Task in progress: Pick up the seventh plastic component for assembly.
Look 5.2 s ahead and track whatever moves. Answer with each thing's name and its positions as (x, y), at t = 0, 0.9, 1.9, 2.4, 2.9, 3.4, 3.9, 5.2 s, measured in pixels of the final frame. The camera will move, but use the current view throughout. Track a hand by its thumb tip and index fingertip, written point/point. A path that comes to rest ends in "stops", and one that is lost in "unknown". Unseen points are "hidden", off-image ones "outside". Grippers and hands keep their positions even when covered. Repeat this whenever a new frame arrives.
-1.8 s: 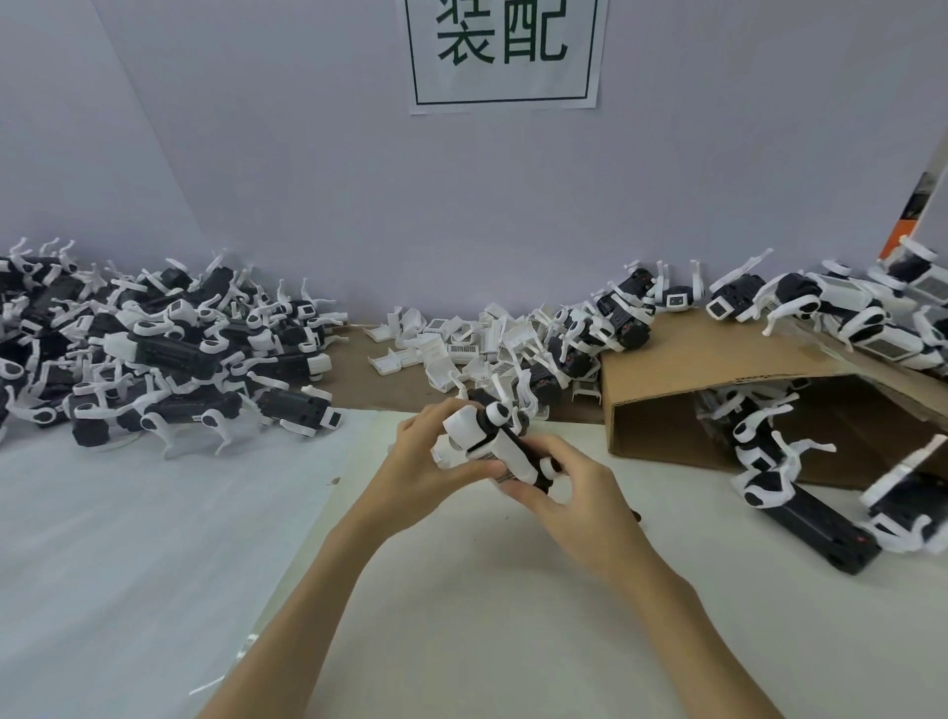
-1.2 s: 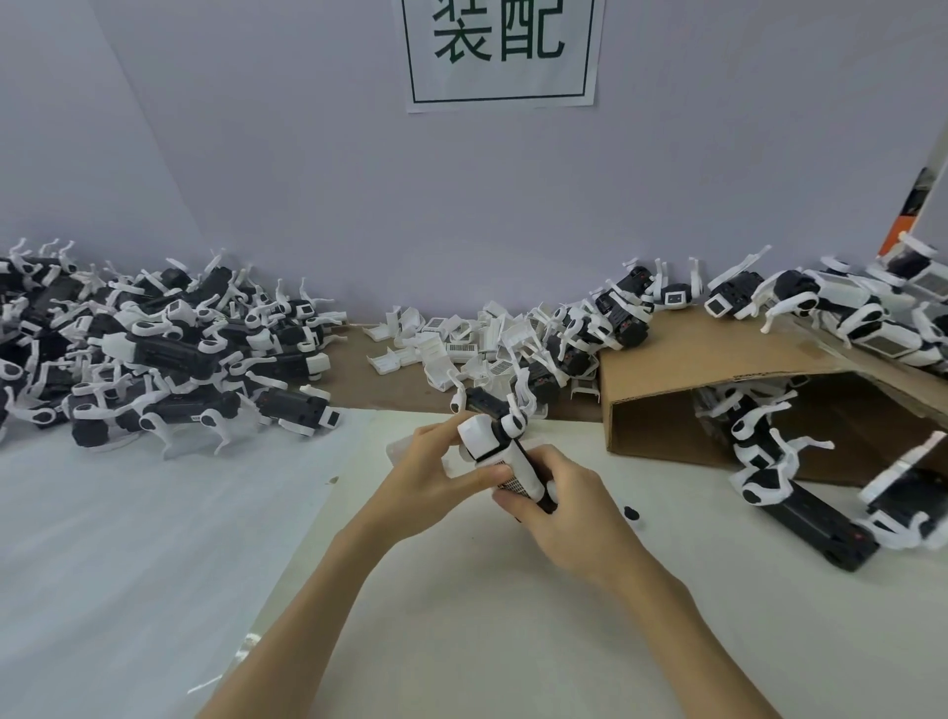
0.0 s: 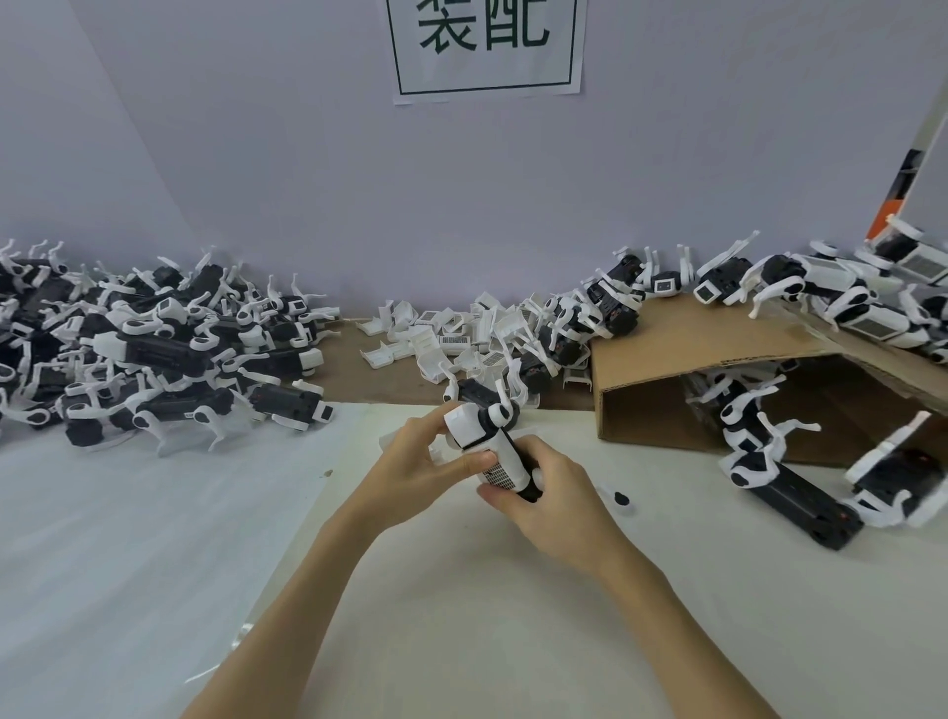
black and white robot dog: (496, 449) (488, 461) (483, 459) (482, 459) (473, 456) (476, 453) (473, 474) (493, 444)
left hand: (498, 448)/(498, 422) (473, 410)/(477, 432) (457, 405)/(448, 434) (439, 397)/(460, 430) (436, 394)/(449, 437) (426, 391)/(455, 429) (442, 399)/(468, 417) (386, 363)/(429, 382)
right hand: (479, 485)/(493, 455) (481, 459)/(478, 445) (461, 484)/(497, 457) (457, 472)/(467, 435) (473, 472)/(485, 421) (469, 477)/(486, 429) (483, 456)/(479, 488) (515, 418)/(518, 456)

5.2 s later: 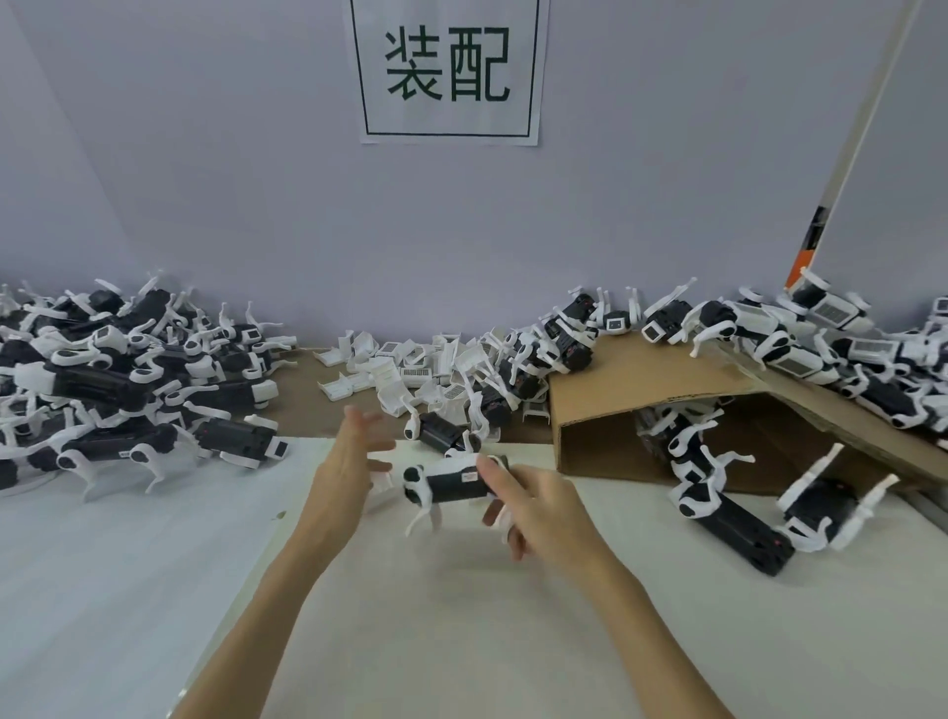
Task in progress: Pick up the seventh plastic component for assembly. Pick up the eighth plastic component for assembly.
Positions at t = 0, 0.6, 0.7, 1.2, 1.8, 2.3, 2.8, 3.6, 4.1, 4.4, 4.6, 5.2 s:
black and white robot dog: (441, 433) (441, 433) (441, 433) (447, 436) (477, 467) (481, 458) (472, 471) (458, 452) (476, 482) (468, 487) (441, 484) (353, 472)
left hand: (350, 401)/(391, 418) (366, 470)/(347, 447) (360, 473)/(353, 469) (486, 451)/(468, 440) (418, 439)/(448, 439) (461, 468)/(438, 412) (429, 430)/(458, 450) (443, 445)/(456, 447) (450, 435)/(482, 447) (419, 414)/(463, 443) (418, 422)/(421, 446) (260, 418)/(324, 460)
right hand: (479, 456)/(481, 493) (544, 430)/(506, 441) (534, 442)/(503, 455) (535, 450)/(503, 465) (520, 443)/(491, 450) (530, 439)/(503, 437) (497, 473)/(511, 433) (468, 487)/(459, 454) (469, 504)/(478, 461) (484, 508)/(498, 468) (437, 520)/(464, 455) (475, 508)/(465, 464)

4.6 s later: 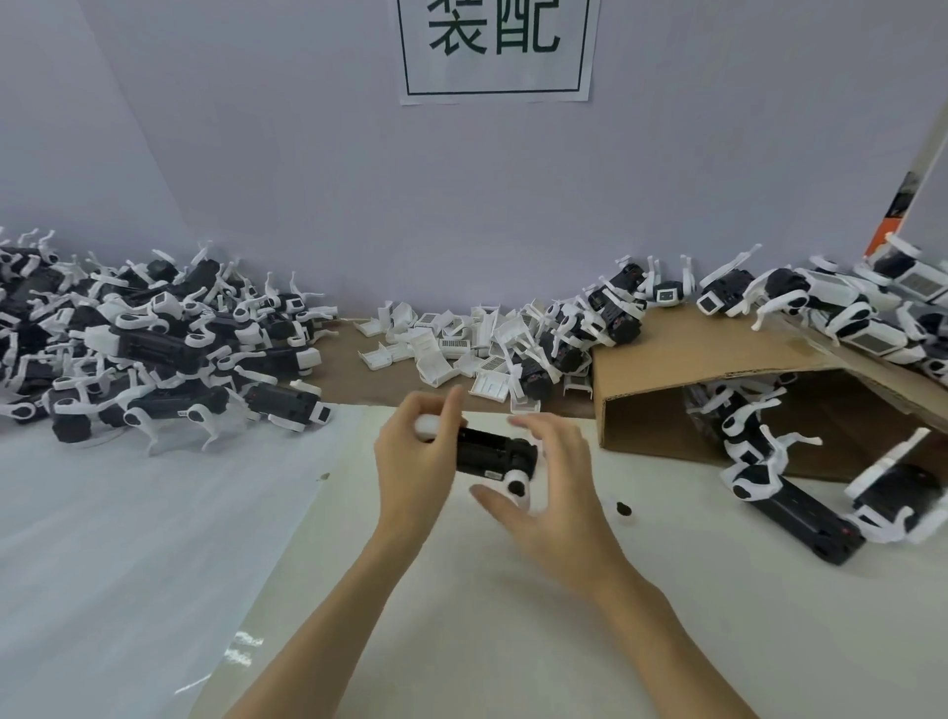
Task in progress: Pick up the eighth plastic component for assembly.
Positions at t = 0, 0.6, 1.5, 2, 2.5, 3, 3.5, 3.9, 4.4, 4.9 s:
black and white robot dog: (483, 452) (395, 436) (477, 464) (494, 472) (495, 461) (491, 452) (494, 457) (493, 459) (495, 458) (502, 470)
white vented plastic cover: hidden (507, 454) (552, 443) (513, 447) (507, 458) (498, 444) (501, 447) (498, 450) (500, 450) (505, 464)
left hand: (460, 389)/(462, 414) (304, 381)/(366, 424) (439, 392)/(457, 439) (479, 410)/(477, 433) (501, 428)/(491, 419) (485, 412)/(466, 396) (476, 398)/(480, 410) (465, 395)/(478, 414) (463, 396)/(480, 421) (477, 411)/(489, 425)
right hand: (478, 488)/(506, 424) (514, 479)/(505, 435) (551, 433)/(550, 416) (504, 456)/(520, 430) (486, 483)/(509, 442) (500, 471)/(515, 415) (518, 495)/(509, 418) (502, 478)/(501, 419) (509, 475)/(500, 420) (509, 463)/(493, 432)

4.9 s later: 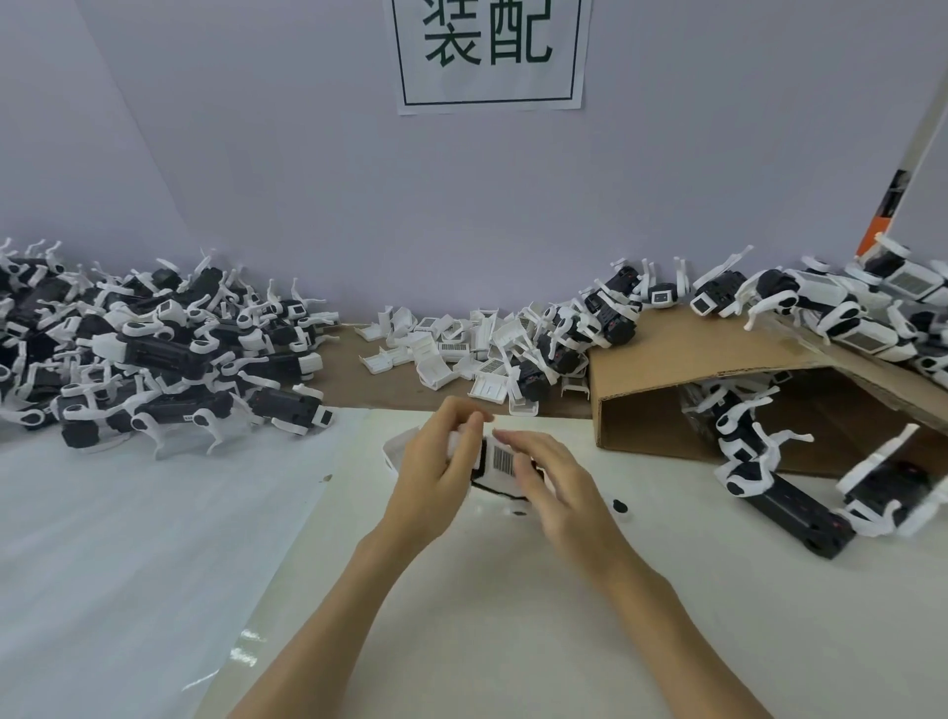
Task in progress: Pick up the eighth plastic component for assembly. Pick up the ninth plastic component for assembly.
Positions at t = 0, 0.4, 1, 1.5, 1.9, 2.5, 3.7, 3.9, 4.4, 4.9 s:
black and white robot dog: (498, 467) (511, 454) (510, 461) (510, 460) (503, 455) (523, 438) (909, 183) hidden hidden hidden
black and white robot dog: (286, 408) (286, 408) (286, 408) (286, 408) (286, 408) (286, 408) (286, 408) (286, 408) (290, 397) (467, 401)
white vented plastic cover: (502, 463) (511, 465) (518, 470) (518, 475) (516, 463) hidden hidden hidden hidden hidden
white vented plastic cover: (398, 451) (398, 451) (398, 451) (398, 451) (398, 451) (398, 451) (406, 441) (408, 439) (468, 479) (468, 479)
left hand: (474, 411)/(487, 425) (515, 461)/(503, 420) (520, 467)/(508, 431) (512, 452)/(508, 432) (509, 434)/(486, 434) (546, 448)/(508, 420) (419, 400)/(445, 419) (426, 423)/(434, 426) (333, 406)/(314, 395) (491, 410)/(485, 397)
right hand: (506, 461)/(491, 432) (496, 478)/(511, 441) (497, 483)/(508, 463) (494, 493)/(503, 472) (506, 485)/(519, 440) (523, 465)/(522, 423) (695, 291)/(627, 319) (576, 408)/(525, 416) (536, 422)/(503, 431) (560, 410)/(530, 432)

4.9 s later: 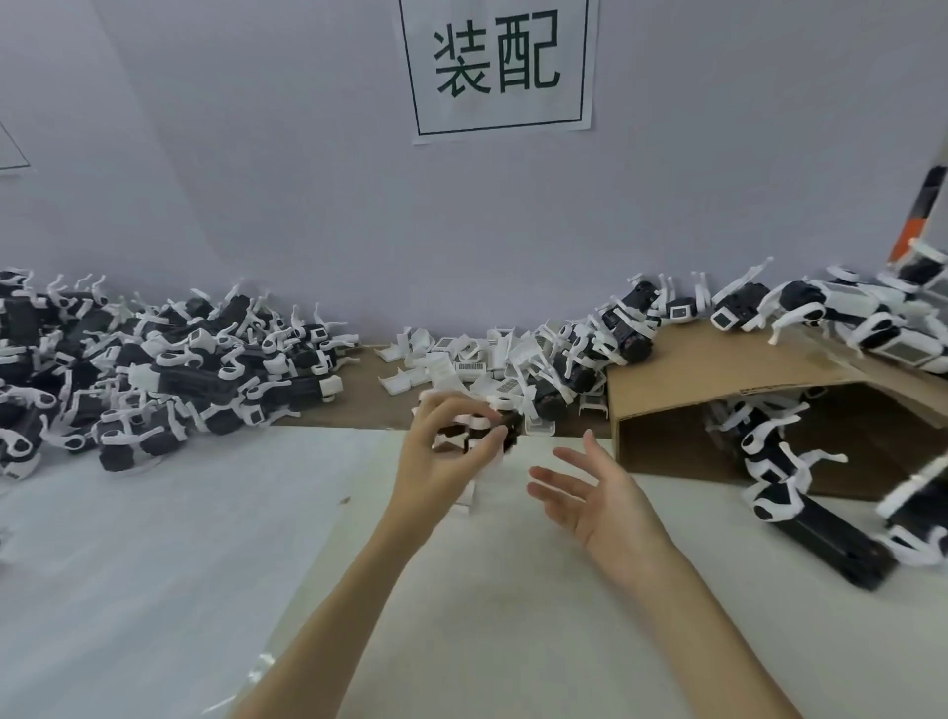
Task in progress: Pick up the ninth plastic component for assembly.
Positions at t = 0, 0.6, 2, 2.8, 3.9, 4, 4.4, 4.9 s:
black and white robot dog: (474, 427) (519, 460) (495, 471) (499, 472) (440, 490) (453, 475) (415, 464) (414, 465)
white vented plastic cover: hidden hidden hidden hidden hidden hidden (507, 521) (489, 502)
left hand: (502, 433)/(496, 420) (492, 425)/(477, 417) (477, 474)/(473, 437) (518, 489)/(494, 438) (367, 410)/(435, 457) (382, 404)/(451, 440) (375, 442)/(397, 458) (380, 454)/(394, 463)
right hand: (574, 432)/(544, 454) (563, 454)/(549, 454) (568, 442)/(550, 459) (517, 506)/(514, 450) (456, 524)/(491, 452) (473, 499)/(506, 451) (485, 535)/(491, 480) (498, 511)/(479, 494)

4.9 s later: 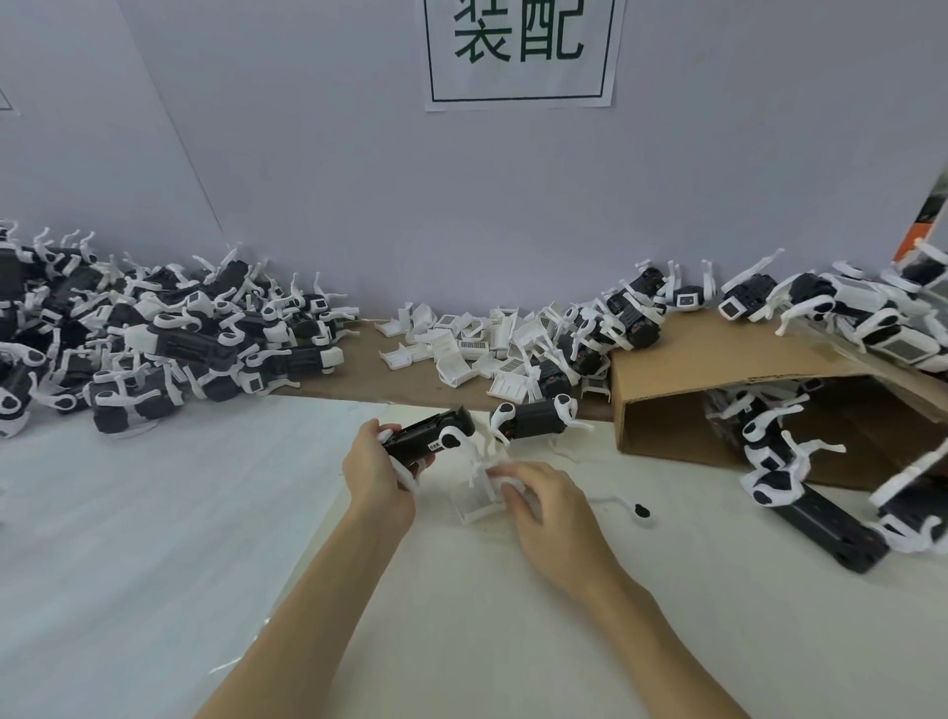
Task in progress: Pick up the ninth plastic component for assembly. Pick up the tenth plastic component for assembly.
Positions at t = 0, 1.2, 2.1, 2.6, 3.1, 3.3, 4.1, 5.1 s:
black and white robot dog: (425, 437) (511, 464) (516, 465) (514, 463) (520, 463) (520, 450) (524, 444) hidden
white vented plastic cover: (496, 477) (525, 455) (521, 458) (518, 457) (528, 469) (530, 460) (528, 469) hidden
left hand: (387, 426)/(401, 436) (472, 398)/(507, 430) (497, 407)/(502, 423) (493, 404)/(504, 427) (524, 446)/(511, 409) (525, 446)/(512, 421) (509, 424)/(497, 429) (503, 445)/(494, 405)
right hand: (504, 486)/(486, 469) (534, 452)/(521, 413) (522, 490)/(519, 426) (518, 491)/(509, 425) (533, 461)/(526, 469) (526, 461)/(537, 450) (514, 473)/(529, 413) (604, 431)/(578, 428)

